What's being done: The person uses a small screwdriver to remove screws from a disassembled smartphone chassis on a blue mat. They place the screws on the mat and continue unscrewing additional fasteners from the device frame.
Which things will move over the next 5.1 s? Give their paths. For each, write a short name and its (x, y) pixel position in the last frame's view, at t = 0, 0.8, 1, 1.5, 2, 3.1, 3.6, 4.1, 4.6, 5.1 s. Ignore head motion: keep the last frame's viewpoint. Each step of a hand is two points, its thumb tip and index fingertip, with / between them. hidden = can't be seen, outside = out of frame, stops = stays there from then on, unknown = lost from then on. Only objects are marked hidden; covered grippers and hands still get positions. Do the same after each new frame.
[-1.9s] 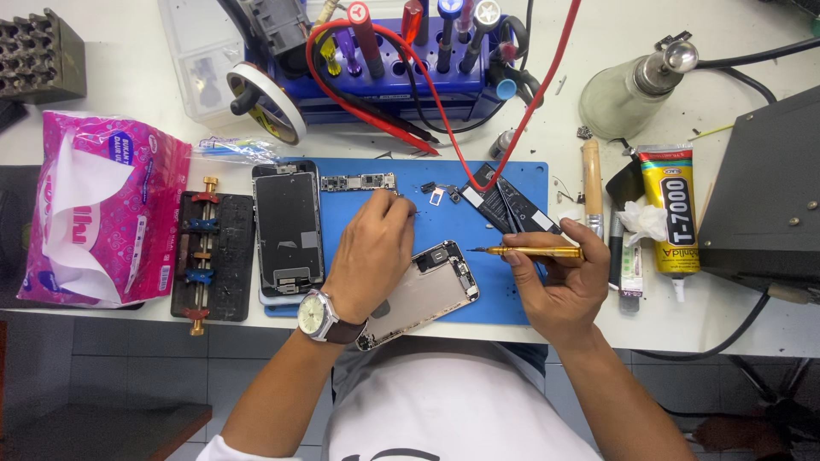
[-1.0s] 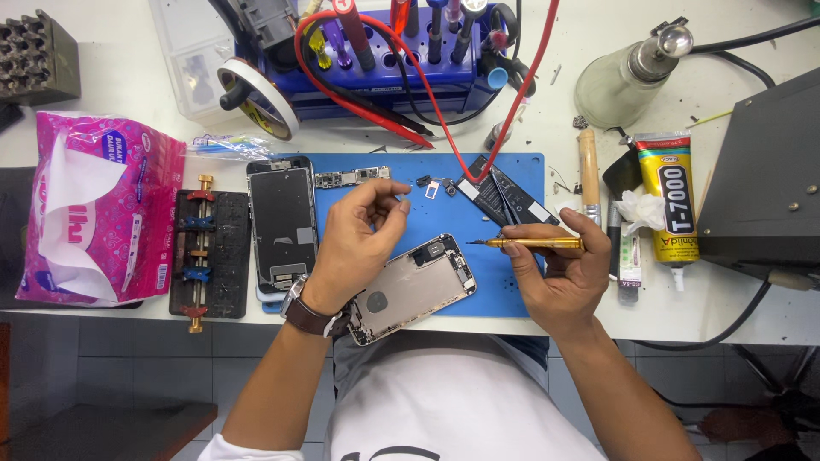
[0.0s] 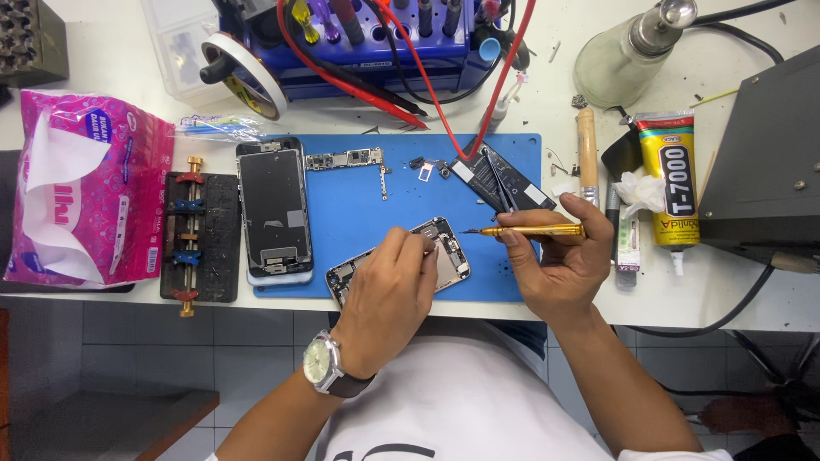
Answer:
gold precision screwdriver: (525, 230) (532, 230) (505, 230) (477, 235) hidden hidden hidden (483, 241) stops
small metal phone bracket: (416, 163) (416, 163) (416, 163) (416, 163) (422, 164) (428, 222) (440, 233) (444, 251) (451, 254) (448, 248)
left hand: (426, 256)/(431, 251) (424, 272)/(434, 264) (420, 264)/(422, 275) (425, 259)/(421, 255) (414, 243)/(410, 236) (413, 224)/(430, 231) (422, 228)/(432, 253) (432, 243)/(429, 269) (440, 237)/(439, 263) (421, 255)/(428, 242)
right hand: (507, 234)/(565, 196) (515, 232)/(564, 207) (496, 238)/(514, 236) (481, 240)/(486, 243) (436, 167)/(441, 158) (435, 224)/(429, 224) (449, 241)/(443, 232) (459, 254)/(452, 249) (462, 260)/(462, 258) (460, 257)/(460, 259)

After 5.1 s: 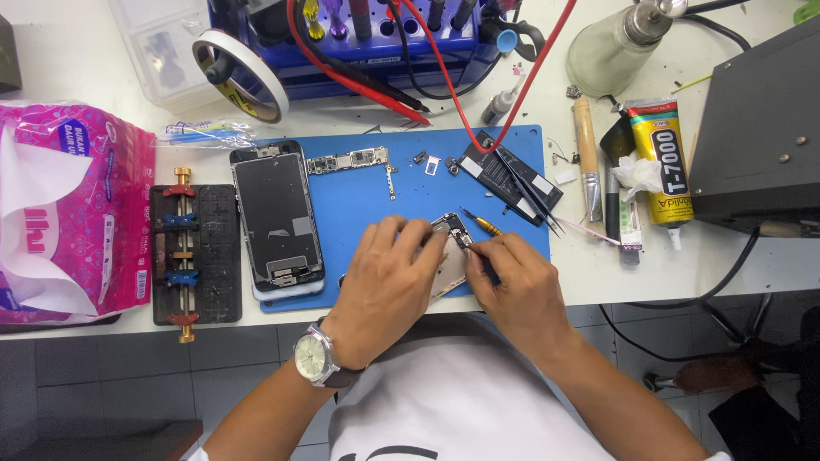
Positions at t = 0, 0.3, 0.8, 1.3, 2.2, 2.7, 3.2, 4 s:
left hand: (439, 251)/(444, 236) (431, 263)/(450, 244) (436, 262)/(458, 242) (435, 263)/(453, 245) (440, 262)/(453, 245) (429, 264)/(448, 247) (435, 259)/(456, 247) (440, 257)/(460, 243)

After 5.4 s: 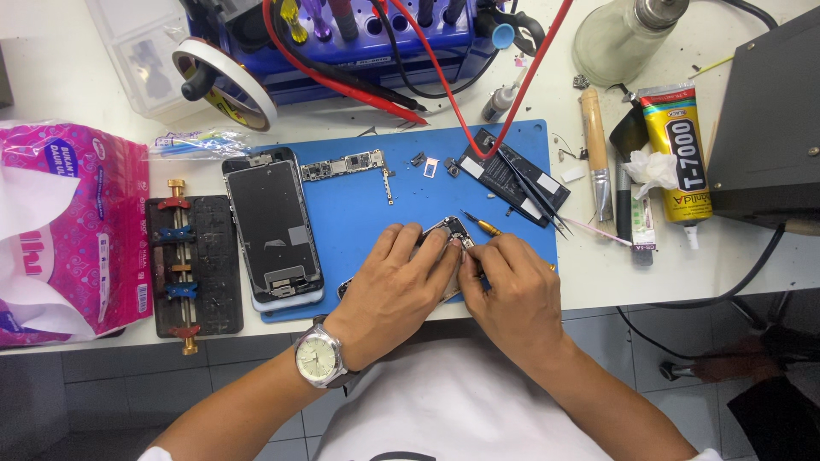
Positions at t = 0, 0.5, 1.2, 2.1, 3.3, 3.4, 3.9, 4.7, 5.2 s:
small metal phone bracket: (466, 243) (466, 243) (466, 248) (470, 254) (469, 256) (471, 259) (466, 267) (465, 259) (466, 251)
left hand: (442, 267)/(457, 248) (441, 263)/(454, 248) (442, 266)/(457, 252) (439, 275)/(440, 269) (453, 249)/(455, 260) (459, 255)/(463, 266) (462, 273)/(464, 274) (453, 261)/(464, 272) (445, 254)/(458, 263)
right hand: (468, 253)/(471, 257) (469, 255)/(470, 258) (466, 269)/(468, 256) (476, 269)/(471, 247) (477, 263)/(474, 258) (477, 261)/(475, 258) (476, 255)/(468, 264) (469, 275)/(459, 254) (475, 262)/(462, 244)

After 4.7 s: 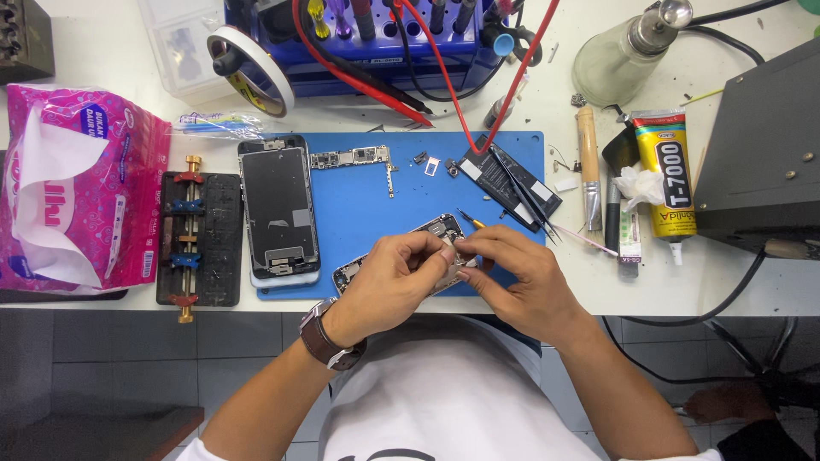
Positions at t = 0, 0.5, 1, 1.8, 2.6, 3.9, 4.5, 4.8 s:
left hand: (446, 254)/(456, 266) (439, 246)/(450, 256) (431, 259)/(434, 250) (445, 258)/(439, 239) (446, 256)/(450, 245) (452, 229)/(453, 249) (444, 236)/(450, 251) (443, 234)/(449, 247)
right hand: (460, 268)/(452, 246) (468, 257)/(456, 238) (464, 250)/(455, 234) (459, 251)/(450, 235) (464, 250)/(463, 229) (468, 252)/(465, 250) (461, 252)/(462, 259) (461, 256)/(463, 252)

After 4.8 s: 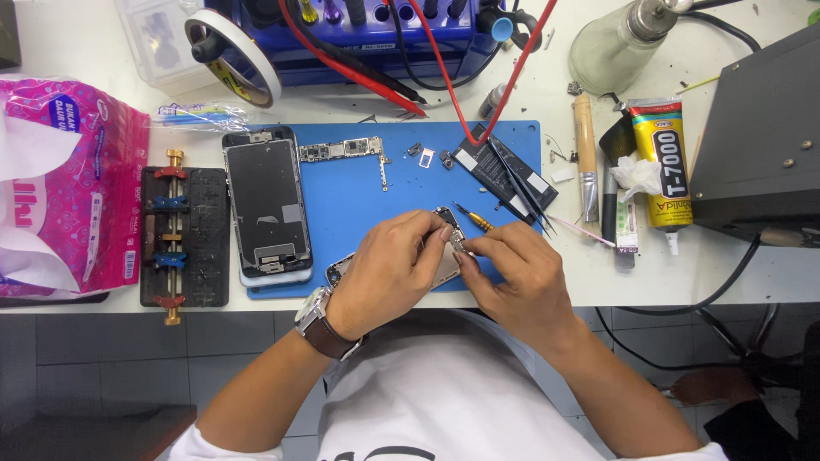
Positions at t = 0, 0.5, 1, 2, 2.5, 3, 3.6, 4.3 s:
left hand: (442, 229)/(447, 242) (418, 219)/(421, 215) (428, 244)/(433, 235) (429, 243)/(445, 234) (434, 247)/(445, 236) (431, 245)/(445, 235) (420, 243)/(434, 230) (432, 251)/(445, 236)

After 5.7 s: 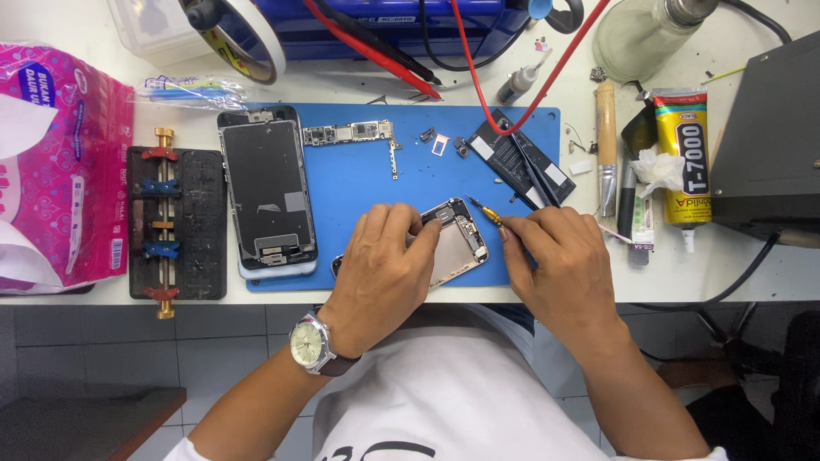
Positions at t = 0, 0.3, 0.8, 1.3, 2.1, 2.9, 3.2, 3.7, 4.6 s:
gold precision screwdriver: (498, 220) (498, 219) (502, 220) (530, 212) (526, 217) (519, 228) (526, 238) (530, 222) (526, 179)
left hand: (424, 240)/(437, 229) (422, 242)/(436, 231) (429, 244)/(439, 236) (436, 246)/(441, 238) (439, 220)/(444, 217) (471, 203)/(477, 197) (470, 202)/(473, 209) (442, 217)/(444, 227) (414, 141)/(415, 141)
right hand: (504, 229)/(501, 225) (505, 227)/(501, 222) (506, 228)/(506, 217) (526, 215)/(520, 207) (532, 220)/(515, 212) (515, 226)/(502, 217) (512, 231)/(496, 221) (513, 224)/(514, 217) (510, 177)/(537, 155)

